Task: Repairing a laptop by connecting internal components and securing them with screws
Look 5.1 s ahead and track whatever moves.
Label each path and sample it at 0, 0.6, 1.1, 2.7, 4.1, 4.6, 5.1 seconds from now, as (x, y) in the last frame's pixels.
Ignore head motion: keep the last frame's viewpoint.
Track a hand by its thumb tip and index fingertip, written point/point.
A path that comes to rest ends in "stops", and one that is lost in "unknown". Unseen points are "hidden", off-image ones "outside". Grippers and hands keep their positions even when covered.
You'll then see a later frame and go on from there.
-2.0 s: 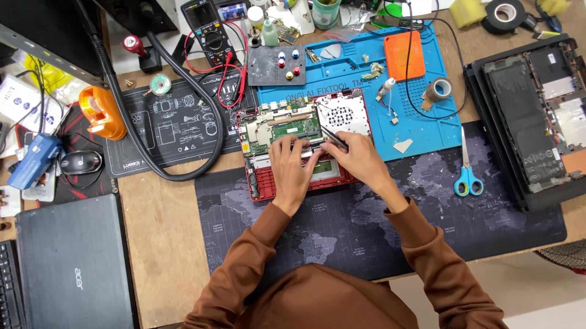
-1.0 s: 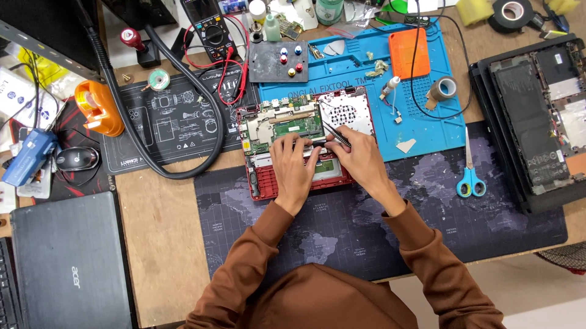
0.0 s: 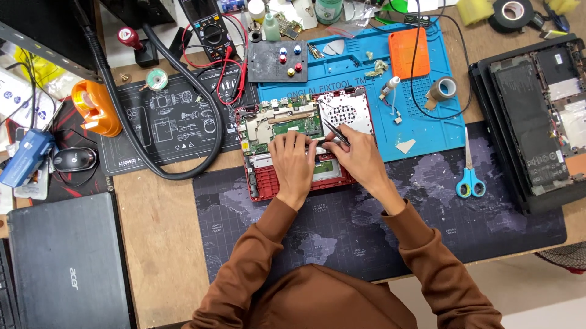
black tweezers: (336, 133) (334, 138) (333, 136) hidden (410, 127) stops
right hand: (328, 148)/(329, 141) (324, 139)/(326, 138) (325, 139)/(325, 139) (334, 148)/(331, 139) (404, 128)/(411, 112) (417, 138)/(429, 121) (398, 162)/(405, 147)

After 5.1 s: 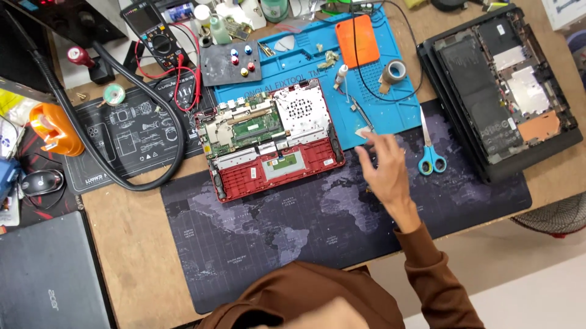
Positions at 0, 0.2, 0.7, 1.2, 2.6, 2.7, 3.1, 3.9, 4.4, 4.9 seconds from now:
right hand: (356, 151)/(360, 136) (338, 157)/(340, 140) (330, 150)/(331, 135) (319, 154)/(325, 144) (310, 151)/(314, 143) (302, 150)/(309, 143) (228, 140)/(224, 125) (215, 133)/(210, 121) stops

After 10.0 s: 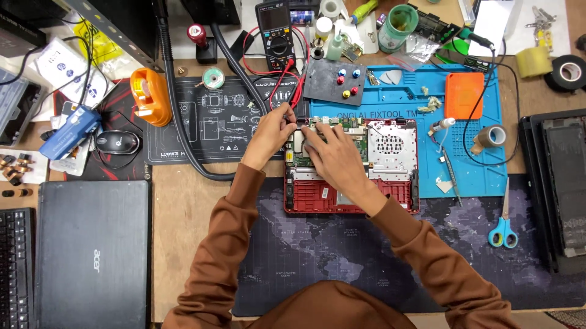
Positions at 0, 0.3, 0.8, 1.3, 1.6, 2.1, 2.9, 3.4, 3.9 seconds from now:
left hand: (296, 127)/(295, 122) (296, 126)/(293, 122) (290, 140)/(291, 132) (290, 143)/(291, 133) (290, 143)/(291, 132) (290, 142)/(293, 130) (288, 148)/(296, 130) (287, 146)/(293, 125) (287, 145)/(292, 126)
right hand: (308, 145)/(303, 128) (304, 124)/(304, 120) (301, 125)/(304, 122) (301, 125)/(304, 122) (300, 125)/(302, 122) (300, 126)/(304, 124) (303, 129)/(304, 123) (301, 128)/(304, 122) (301, 125)/(303, 122)

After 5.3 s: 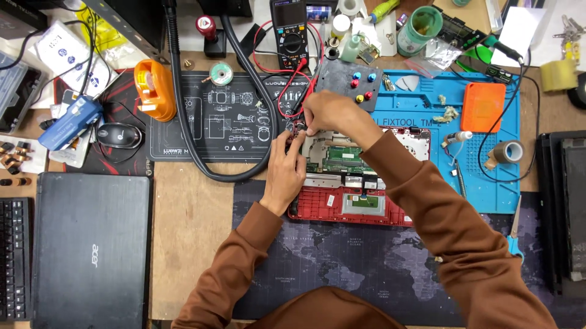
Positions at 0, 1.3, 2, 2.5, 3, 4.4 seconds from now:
black tweezers: (460, 181) (460, 181) (460, 181) (454, 171) (436, 187) outside
left hand: (295, 153)/(303, 135) (292, 163)/(302, 146) (306, 188)/(314, 170) (352, 197)/(364, 186) (365, 194)/(375, 184) (317, 68)/(322, 60)
right hand: (308, 135)/(309, 127) (323, 198)/(327, 170) (317, 225)/(328, 189) (449, 193)/(462, 179) (440, 196)/(442, 180) outside

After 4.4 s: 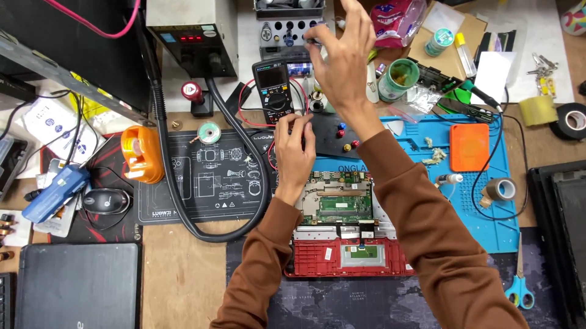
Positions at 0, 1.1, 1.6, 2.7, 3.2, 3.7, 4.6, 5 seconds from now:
flat black laptop battery: (573, 230) (573, 230) (573, 230) (573, 230) (577, 234) (579, 237) outside outside
left hand: (307, 126)/(311, 117) (347, 161)/(341, 138) (355, 182)/(348, 153) (576, 274)/outside (552, 267)/outside (552, 265)/outside outside outside
right hand: (309, 41)/(311, 34) (350, 226)/(357, 196) (345, 234)/(357, 200) outside outside outside outside outside

